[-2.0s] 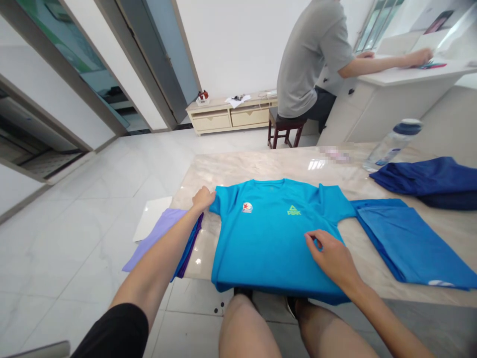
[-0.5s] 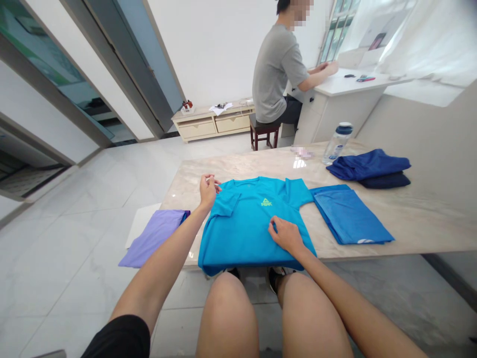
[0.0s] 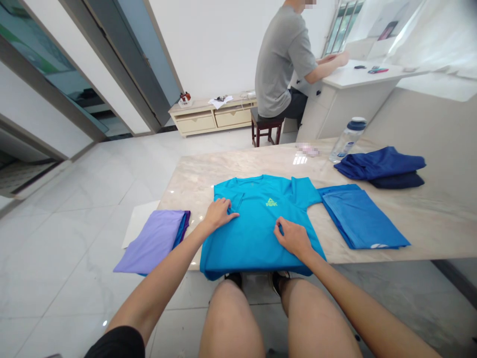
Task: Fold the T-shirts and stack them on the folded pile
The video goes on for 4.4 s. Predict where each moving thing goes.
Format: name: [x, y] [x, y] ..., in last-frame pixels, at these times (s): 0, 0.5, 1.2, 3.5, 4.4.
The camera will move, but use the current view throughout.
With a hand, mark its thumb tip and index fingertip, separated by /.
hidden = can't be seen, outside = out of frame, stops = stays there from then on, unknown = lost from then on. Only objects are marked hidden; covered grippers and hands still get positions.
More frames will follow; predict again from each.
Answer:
turquoise T-shirt with green logo and white print: [259, 223] [258, 223] [261, 224] [261, 228] [256, 234]
left hand: [236, 213]/[231, 209] [237, 193]/[238, 188] [242, 211]/[242, 200] [233, 230]/[238, 222] [233, 230]/[238, 223]
right hand: [276, 226]/[277, 227] [277, 225]/[277, 227] [277, 224]/[276, 226] [309, 192]/[315, 195] [261, 201]/[264, 198]

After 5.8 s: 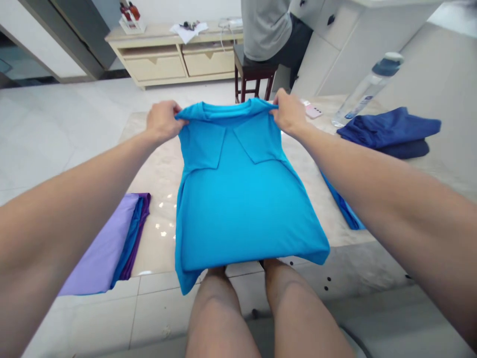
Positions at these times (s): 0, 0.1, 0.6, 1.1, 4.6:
turquoise T-shirt with green logo and white print: [240, 189] [239, 182] [249, 207] [247, 207] [214, 215]
left hand: [189, 121]/[181, 117] [186, 106]/[180, 101] [180, 190]/[187, 189] [186, 236]/[200, 229] [193, 231]/[197, 230]
right hand: [272, 110]/[275, 104] [273, 96]/[275, 91] [306, 184]/[299, 185] [311, 224]/[299, 223] [212, 160]/[219, 166]

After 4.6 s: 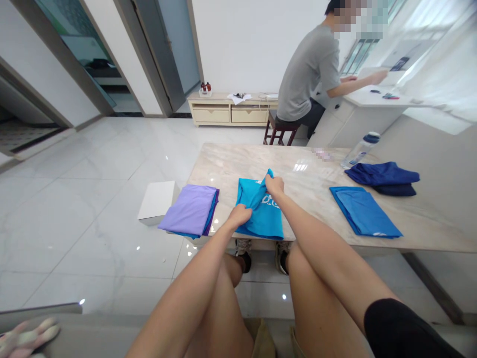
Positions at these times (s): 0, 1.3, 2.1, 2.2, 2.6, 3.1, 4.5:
turquoise T-shirt with green logo and white print: [260, 208] [257, 208] [257, 207] [257, 208] [266, 190] [274, 192] [272, 196]
left hand: [250, 212]/[251, 213] [234, 213]/[233, 217] [247, 195]/[243, 198] [248, 196]/[244, 199] [257, 182]/[251, 186] [265, 180]/[255, 181] [251, 179]/[243, 181]
right hand: [263, 175]/[264, 180] [266, 181]/[266, 181] [265, 205]/[273, 205] [264, 205]/[272, 205] [285, 187]/[282, 187] [303, 177]/[302, 183] [296, 181]/[298, 181]

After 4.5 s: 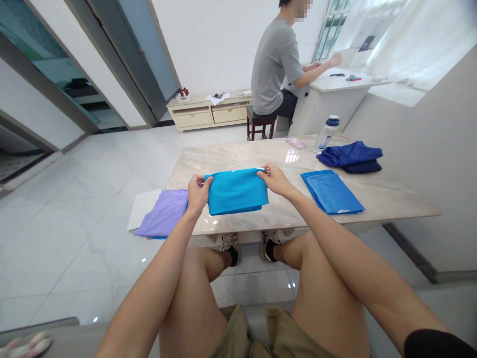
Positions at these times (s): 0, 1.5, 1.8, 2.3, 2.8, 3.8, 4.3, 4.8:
turquoise T-shirt with green logo and white print: [236, 191] [244, 216] [244, 217] [243, 218] [243, 216] [158, 187] [171, 209] [170, 214]
left hand: [214, 178]/[208, 181] [217, 223]/[220, 222] [218, 224]/[221, 228] [219, 207]/[215, 211] [233, 205]/[227, 209] [143, 178]/[138, 179] [161, 216]/[156, 217] [143, 233]/[137, 231]
right hand: [257, 174]/[259, 173] [252, 228]/[251, 227] [255, 229]/[253, 232] [258, 207]/[263, 208] unknown

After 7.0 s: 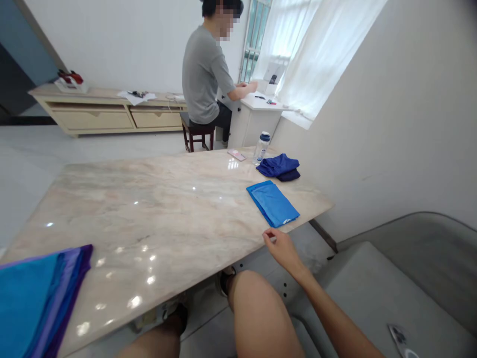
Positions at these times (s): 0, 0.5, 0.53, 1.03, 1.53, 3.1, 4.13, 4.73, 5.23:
blue Yantai Marathon T-shirt: [274, 204] [271, 201] [271, 200] [268, 186] [238, 308] [216, 245] [202, 258] hidden [168, 351]
right hand: [263, 235]/[260, 237] [267, 201]/[269, 204] [268, 200]/[270, 203] [286, 149]/[284, 157] unknown

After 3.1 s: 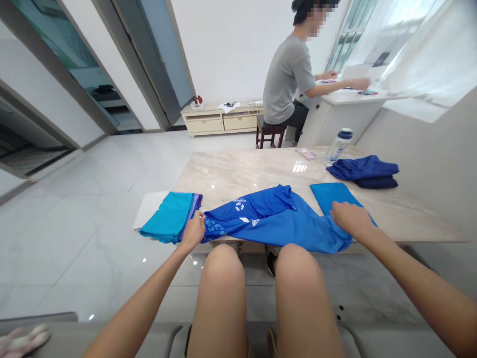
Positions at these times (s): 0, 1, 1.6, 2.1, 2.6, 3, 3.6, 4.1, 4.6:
blue Yantai Marathon T-shirt: [272, 218] [263, 215] [251, 237] [247, 232] [255, 235] outside [267, 253] [265, 214] [252, 216]
left hand: [203, 216]/[205, 218] [197, 214]/[200, 218] [48, 189]/[75, 191] [143, 208]/[150, 209] [153, 210]/[160, 213] outside [100, 232]/[114, 223] [182, 202]/[185, 205] [223, 193]/[222, 186]

